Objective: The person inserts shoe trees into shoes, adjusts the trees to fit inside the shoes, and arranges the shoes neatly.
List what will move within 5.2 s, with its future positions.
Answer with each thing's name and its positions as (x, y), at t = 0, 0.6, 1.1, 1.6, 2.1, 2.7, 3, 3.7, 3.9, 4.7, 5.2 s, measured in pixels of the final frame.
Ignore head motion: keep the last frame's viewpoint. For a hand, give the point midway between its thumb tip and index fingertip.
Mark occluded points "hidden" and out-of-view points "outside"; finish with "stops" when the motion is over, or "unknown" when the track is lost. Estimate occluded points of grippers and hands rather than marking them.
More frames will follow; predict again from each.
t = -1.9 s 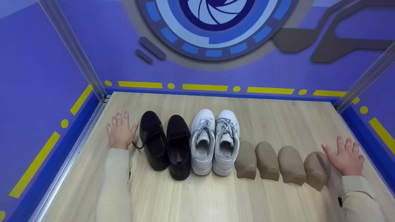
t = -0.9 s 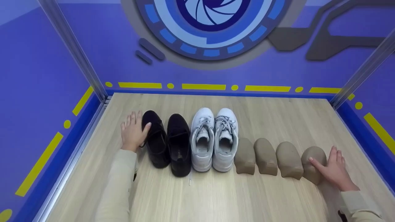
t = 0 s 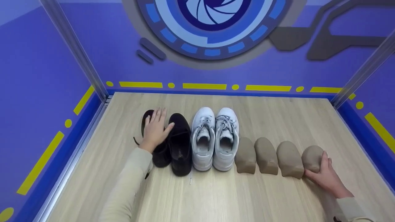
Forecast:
tan shoe tree: (312, 160) (311, 158) (317, 156) (318, 149) (310, 146) (302, 144) (297, 143) (288, 139) (284, 139) (268, 140) (265, 141)
left hand: (172, 118) (191, 121) (212, 126) (224, 132) (229, 135) (230, 135) (230, 135) (229, 132) stops
right hand: (316, 162) (313, 162) (319, 161) (320, 155) (312, 153) (304, 149) (300, 149) (292, 147) (288, 147) (272, 148) (269, 148)

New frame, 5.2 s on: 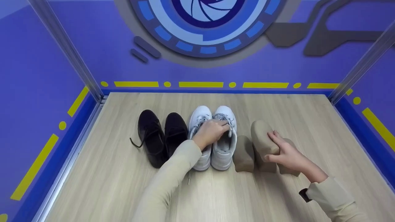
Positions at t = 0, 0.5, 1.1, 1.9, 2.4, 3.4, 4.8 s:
tan shoe tree: (264, 139) (260, 140) (251, 146) (236, 147) (233, 146) (225, 143) (224, 143)
right hand: (267, 146) (264, 146) (257, 151) (244, 151) (239, 150) (230, 147) (225, 145)

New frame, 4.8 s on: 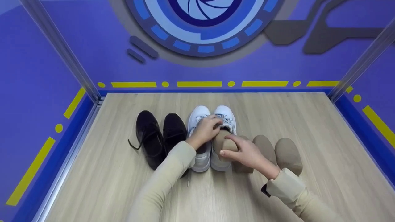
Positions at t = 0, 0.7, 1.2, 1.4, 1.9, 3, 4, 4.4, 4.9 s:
right hand: (225, 146) (222, 140) (221, 139) (221, 138) (222, 137) (224, 138) (225, 138) (226, 133) (226, 133)

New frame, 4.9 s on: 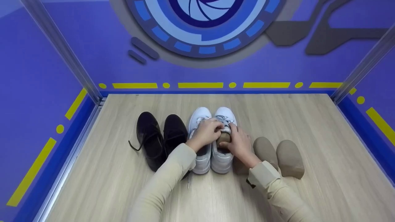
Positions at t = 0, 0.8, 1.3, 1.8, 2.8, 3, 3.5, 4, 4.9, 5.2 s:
left hand: (223, 132) (223, 135) (223, 137) (222, 139) (212, 134) (209, 134) (208, 134) (208, 133) (207, 128) (207, 128)
right hand: (227, 135) (228, 132) (227, 133) (229, 133) (234, 135) (242, 135) (265, 141) (278, 149) (290, 157) (292, 158)

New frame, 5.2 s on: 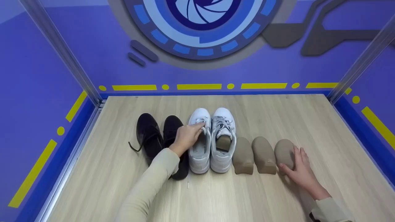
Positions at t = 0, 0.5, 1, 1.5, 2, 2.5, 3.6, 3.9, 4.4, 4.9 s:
tan shoe tree: (286, 156) (286, 156) (286, 155) (290, 148) (286, 144) (279, 141) (255, 141) (248, 142) (233, 146) (222, 150)
right hand: (289, 157) (293, 160) (296, 159) (295, 154) (292, 152) (286, 149) (263, 147) (256, 147) (244, 150) (233, 153)

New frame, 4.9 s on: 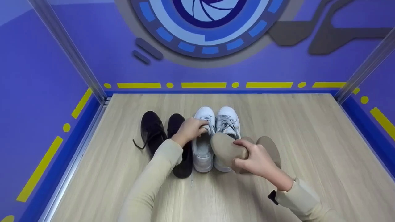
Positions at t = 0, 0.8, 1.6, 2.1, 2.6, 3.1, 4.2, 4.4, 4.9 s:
tan shoe tree: (228, 150) (215, 151) (207, 148) (205, 147) (202, 146) (205, 148) (203, 145) stops
left hand: (211, 130) (210, 131) (211, 131) (204, 132) (206, 131) (202, 130) stops
right hand: (237, 153) (225, 152) (216, 148) (213, 148) (210, 149) (211, 149) (205, 146) (205, 147) (201, 147)

